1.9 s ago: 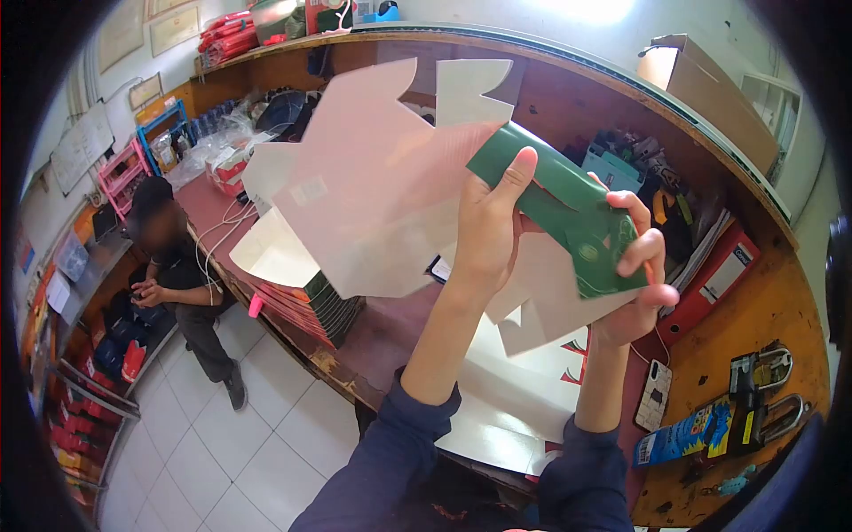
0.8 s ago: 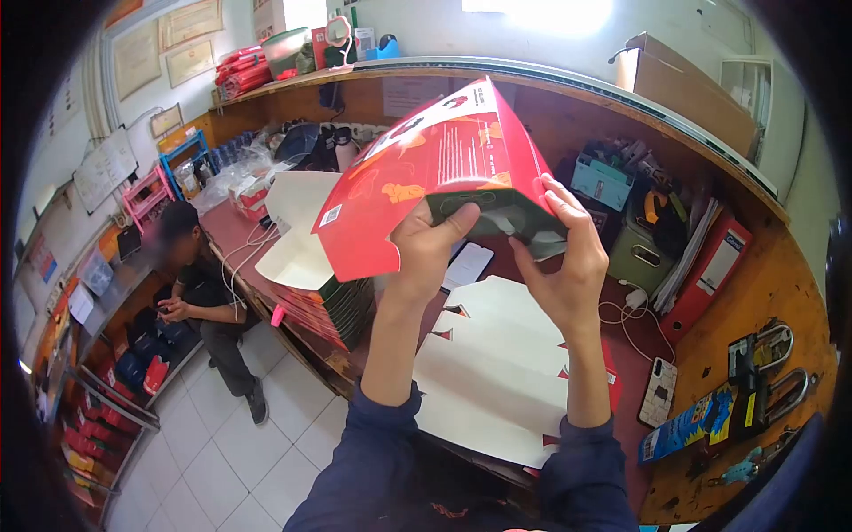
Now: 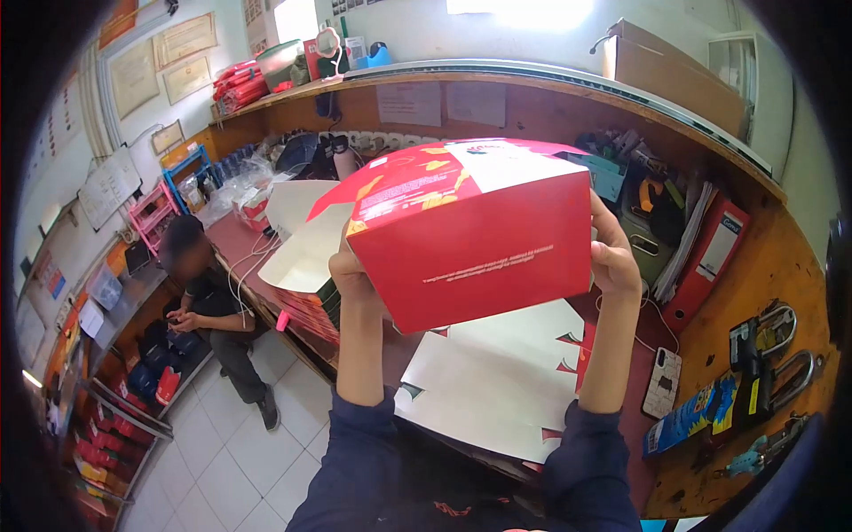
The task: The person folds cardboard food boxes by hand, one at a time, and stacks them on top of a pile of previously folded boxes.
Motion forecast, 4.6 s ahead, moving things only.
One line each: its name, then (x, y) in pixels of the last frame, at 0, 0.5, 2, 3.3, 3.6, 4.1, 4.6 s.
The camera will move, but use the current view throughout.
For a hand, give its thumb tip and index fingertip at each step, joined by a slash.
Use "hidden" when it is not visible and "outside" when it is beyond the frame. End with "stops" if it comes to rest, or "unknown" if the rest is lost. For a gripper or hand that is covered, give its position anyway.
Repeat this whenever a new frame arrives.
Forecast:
red and green cardboard food box: (466, 226) (411, 222) (299, 217) (305, 249) (300, 248) (300, 246) (312, 243)
red and green cardboard food box: (490, 379) (490, 379) (490, 379) (490, 379) (490, 379) (490, 379) (487, 359)
left hand: (356, 237)/(376, 202) (323, 232)/(345, 198) (336, 229)/(335, 216) (352, 261)/(347, 265) (287, 232)/(291, 231) (270, 255)/(281, 250) (293, 240)/(302, 219)
right hand: (597, 245)/(559, 175) (512, 236)/(515, 213) (345, 297)/(328, 276) (353, 278)/(347, 252) (319, 309)/(316, 276) (339, 327)/(326, 289) (445, 422)/(434, 393)

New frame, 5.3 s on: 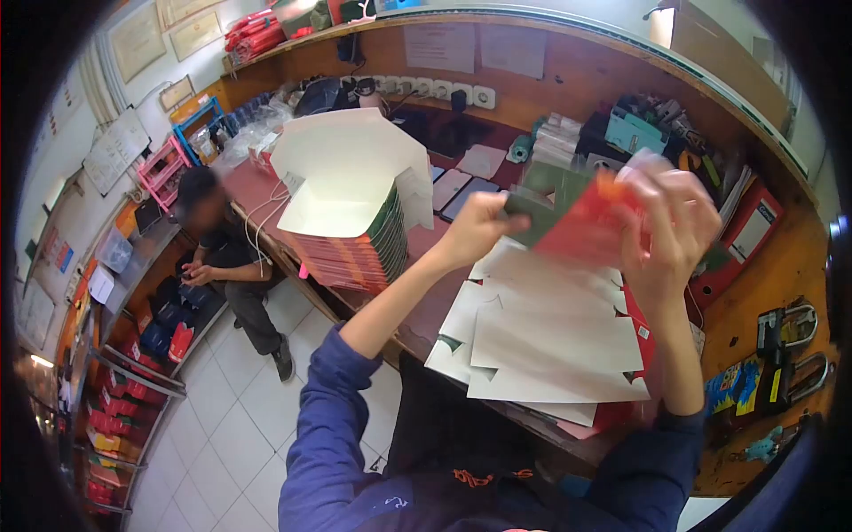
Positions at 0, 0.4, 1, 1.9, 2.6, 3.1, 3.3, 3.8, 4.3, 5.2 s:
red and green cardboard food box: (599, 219) (613, 194) (576, 160) (591, 134) (660, 183) (604, 164) (567, 154) (571, 157) (512, 132) (330, 167)
left hand: (526, 231)/(536, 212) (604, 114)/(598, 97) (579, 114)/(591, 120) (598, 138)/(551, 92) (574, 169)/(606, 138) (628, 172)/(629, 154) (604, 141)/(613, 127) (594, 135)/(598, 125) (569, 185)/(575, 138) (380, 193)/(375, 179)
right hand: (614, 211)/(628, 193) (697, 199)/(656, 122) (593, 212)/(600, 180) (599, 175)/(638, 132) (733, 191)/(730, 175) (706, 302)/(691, 149) (609, 277)/(697, 157) (606, 197)/(627, 147) (594, 198)/(640, 137) (400, 226)/(383, 215)

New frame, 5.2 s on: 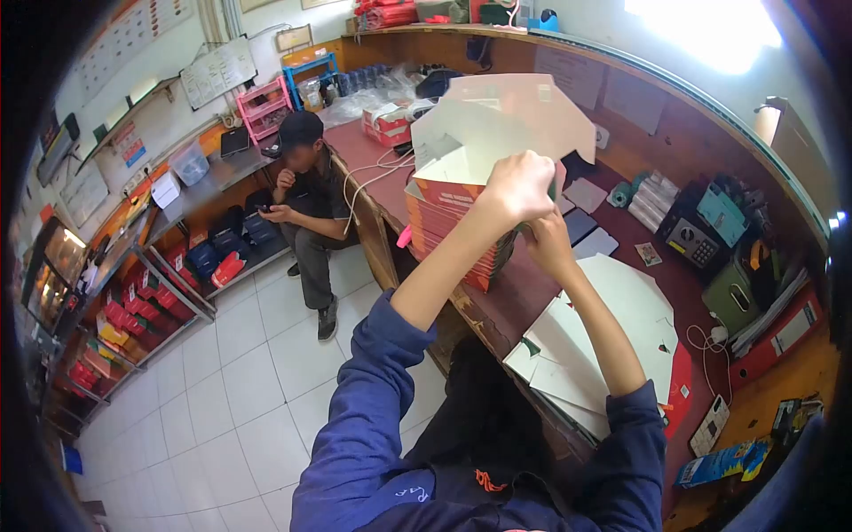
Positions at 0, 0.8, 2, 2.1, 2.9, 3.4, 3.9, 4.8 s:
red and green cardboard food box: (493, 153) (480, 170) (507, 164) stops
red and green cardboard food box: (595, 346) (595, 346) (595, 346) (603, 341) (672, 263) (663, 223) (682, 176) (691, 217)
left hand: (532, 192)/(529, 179) (511, 212)/(524, 188) (455, 152)/(461, 146) (510, 174)/(519, 160) (703, 172)/(713, 172) (689, 180)/(697, 186) (659, 159)/(695, 172) (703, 201)/(711, 169)
right hand: (526, 228)/(516, 213) (523, 224)/(521, 210) (582, 406)/(564, 352) (589, 395)/(579, 362) (718, 287)/(741, 208) (689, 266)/(696, 239) (716, 237)/(734, 206) (715, 244)/(750, 215)

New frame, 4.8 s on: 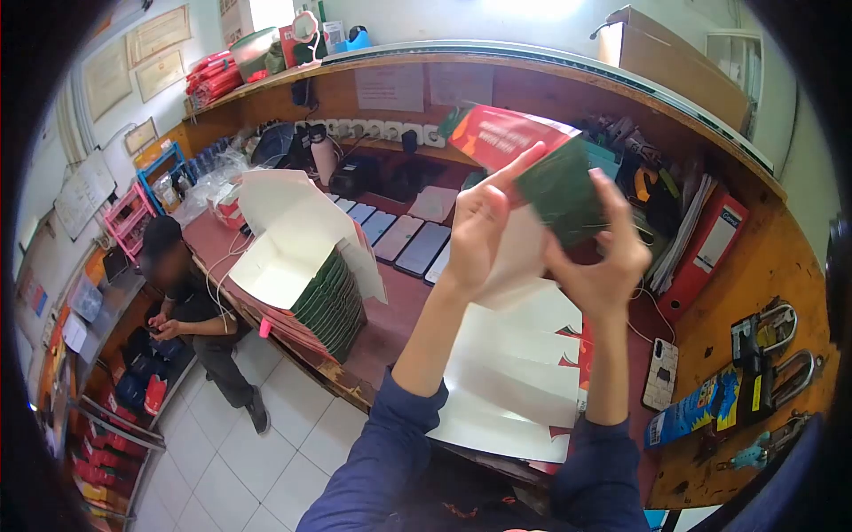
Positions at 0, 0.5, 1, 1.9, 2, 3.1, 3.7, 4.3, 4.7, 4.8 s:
red and green cardboard food box: (532, 193) (591, 200) (480, 228) (436, 203) (413, 216) (275, 229) (278, 247) (290, 237) stops
left hand: (510, 186)/(518, 135) (535, 228)/(550, 215) (537, 215)/(537, 198) (439, 258)/(434, 187) (411, 273)/(427, 194) (292, 258)/(296, 232) (313, 282)/(316, 249) (272, 227)/(275, 216) (484, 448)/(511, 422) (485, 450)/(512, 423)
right hand: (559, 225)/(597, 167) (700, 188)/(663, 163) (553, 313)/(642, 185) (543, 245)/(572, 176) (531, 250)/(563, 189) (317, 299)/(306, 293) (326, 288)/(314, 272) outside outside outside/(526, 521)

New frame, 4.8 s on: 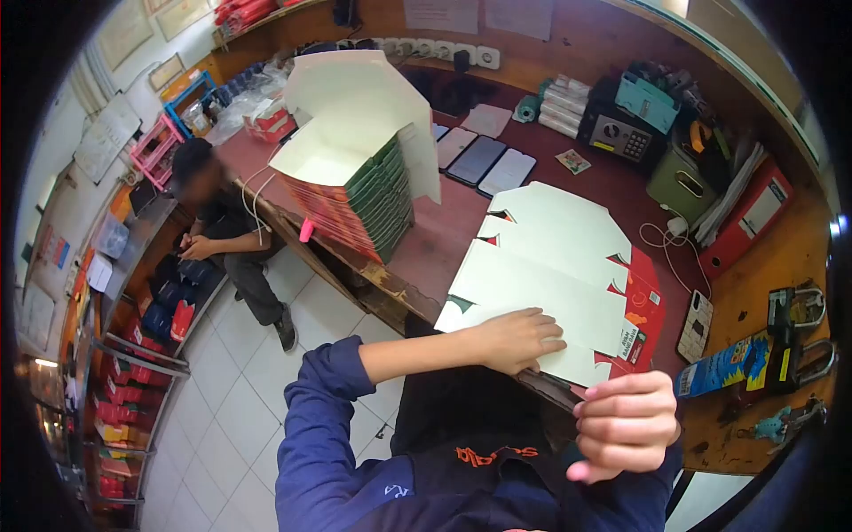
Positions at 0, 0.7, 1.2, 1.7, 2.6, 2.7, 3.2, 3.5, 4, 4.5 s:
red and green cardboard food box: (543, 279) (579, 206) (581, 88) (660, 129) (605, 99) (614, 103) (673, 167) (709, 247) (658, 208) (645, 203)
left hand: (533, 366)/(563, 340) (549, 234)/(557, 230) (633, 196)/(658, 177) (699, 145)/(703, 140) (676, 179)/(668, 152) (679, 182)/(668, 156) (701, 207)/(709, 158) (658, 282)/(697, 256) (686, 172)/(692, 151) (674, 127)/(679, 133)
right hand: (566, 455)/(596, 434) (669, 284)/(674, 262) (668, 209)/(682, 165) (728, 298)/(726, 217) (691, 205)/(735, 173) (687, 209)/(734, 175) (752, 223)/(740, 186) (760, 243)/(769, 232) (713, 201)/(716, 171) (660, 234)/(673, 204)

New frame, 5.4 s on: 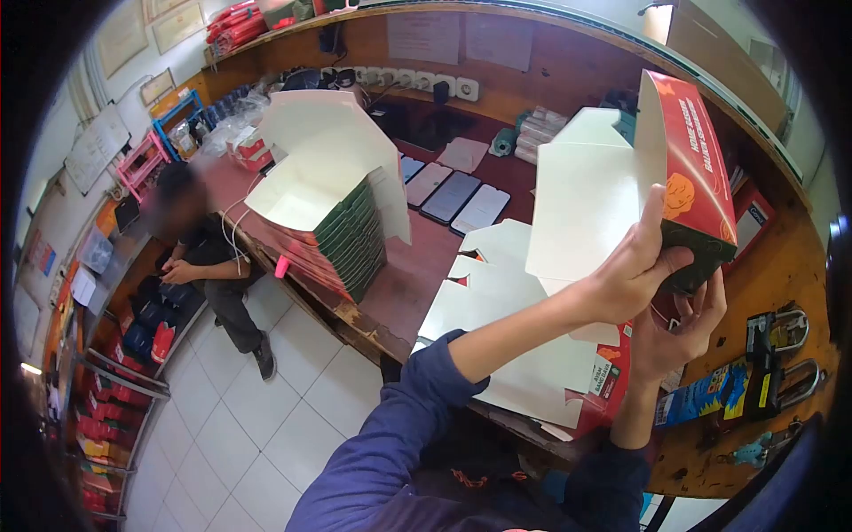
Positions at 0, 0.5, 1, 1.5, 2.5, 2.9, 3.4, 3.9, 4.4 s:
red and green cardboard food box: (632, 199) (545, 220) (319, 119) (306, 152) (311, 163) stops
red and green cardboard food box: (513, 332) (513, 332) (513, 332) (513, 332) (513, 332) (508, 315) (646, 198) (618, 168) (626, 201)
left hand: (678, 253)/(662, 174) (342, 209)/(354, 206) (332, 172)/(318, 143) (319, 200)/(329, 149) (357, 217)/(348, 178) (398, 239)/(406, 199) (569, 178)/(572, 167) (673, 183)/(670, 170) (663, 174)/(672, 179)
right hand: (649, 269)/(717, 252) (617, 90)/(567, 75) (349, 218)/(335, 205) (343, 223)/(332, 214) (434, 373)/(411, 320) (484, 380)/(474, 356) (680, 212)/(703, 193) (676, 237)/(702, 205) (654, 249)/(674, 225)

